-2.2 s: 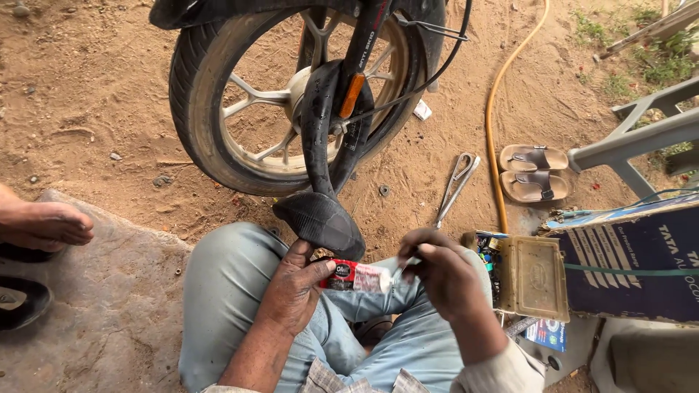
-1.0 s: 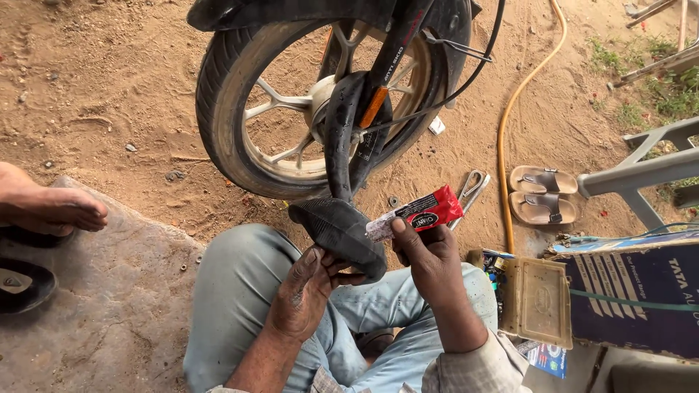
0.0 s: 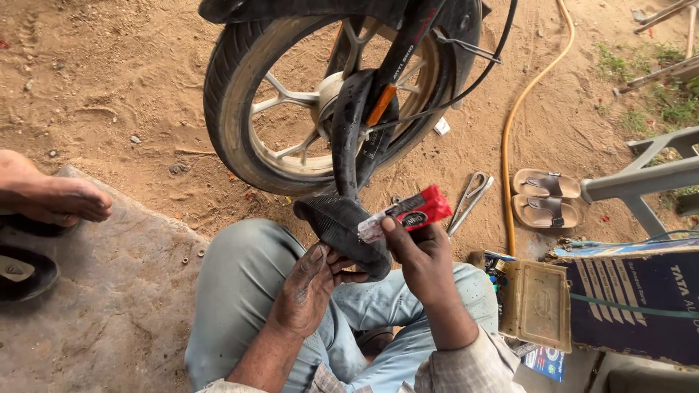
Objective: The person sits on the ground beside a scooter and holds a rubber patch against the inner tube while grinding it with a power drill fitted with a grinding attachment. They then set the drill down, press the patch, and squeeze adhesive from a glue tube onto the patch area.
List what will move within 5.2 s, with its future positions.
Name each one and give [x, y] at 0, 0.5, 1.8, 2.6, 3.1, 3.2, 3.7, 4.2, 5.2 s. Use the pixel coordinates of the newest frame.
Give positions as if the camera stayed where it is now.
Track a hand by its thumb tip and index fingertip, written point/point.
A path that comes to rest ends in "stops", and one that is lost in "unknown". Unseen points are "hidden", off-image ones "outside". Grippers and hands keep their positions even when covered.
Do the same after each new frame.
red and silver glue tube: [405, 214] [411, 217] [412, 249] [353, 289] [360, 293] [360, 292] [361, 286] [364, 288] [413, 244]
small black glue cap: hidden hidden hidden [413, 306] [379, 294] [372, 296] [377, 295] [381, 294] hidden
left hand: [315, 249]/[352, 241] [314, 247]/[352, 237] [355, 273]/[364, 245] [368, 288]/[353, 245] [373, 299]/[356, 243] [374, 301]/[356, 243] [365, 294]/[362, 252] [370, 302]/[360, 246] [324, 241]/[343, 238]
right hand: [387, 222]/[386, 232] [401, 225]/[398, 234] [442, 237]/[416, 254] [422, 296]/[407, 297] [384, 303]/[387, 274] [379, 305]/[378, 277] [362, 298]/[358, 265] [357, 303]/[364, 265] [386, 252]/[390, 238]

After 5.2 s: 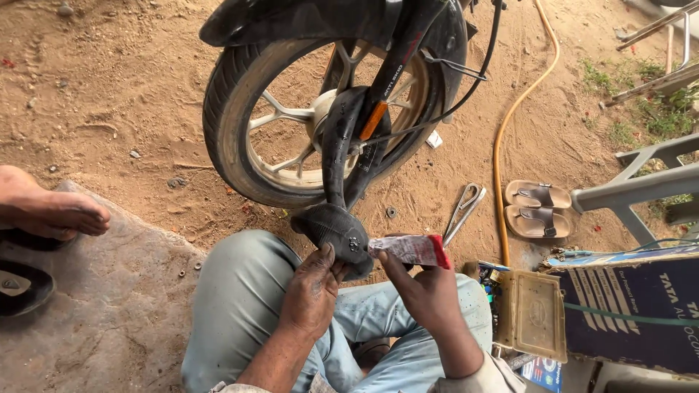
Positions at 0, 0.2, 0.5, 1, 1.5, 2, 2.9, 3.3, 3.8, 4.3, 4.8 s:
red and silver glue tube: [410, 250] [393, 250] [385, 247] [385, 245] [396, 243] [400, 247] [381, 260] [404, 244] [387, 256] stops
right hand: [383, 258]/[387, 244] [370, 257]/[374, 240] [365, 255]/[366, 238] [365, 256]/[367, 238] [371, 254]/[370, 240] [370, 261]/[369, 250] [363, 271]/[365, 246] [376, 257]/[373, 243] [364, 268]/[370, 244] [364, 268]/[367, 247] [367, 270]/[369, 251]

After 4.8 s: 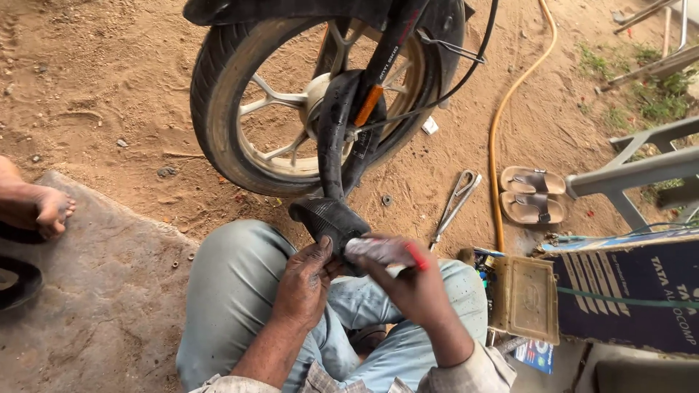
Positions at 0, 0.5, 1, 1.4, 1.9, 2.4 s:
red and silver glue tube: [386, 252] [386, 244] [403, 233] [390, 249] [395, 252] [517, 236]
right hand: [367, 262]/[369, 243] [365, 255]/[366, 241] [377, 248]/[378, 235] [373, 258]/[372, 247] [378, 261]/[378, 250] [497, 249]/[492, 236]

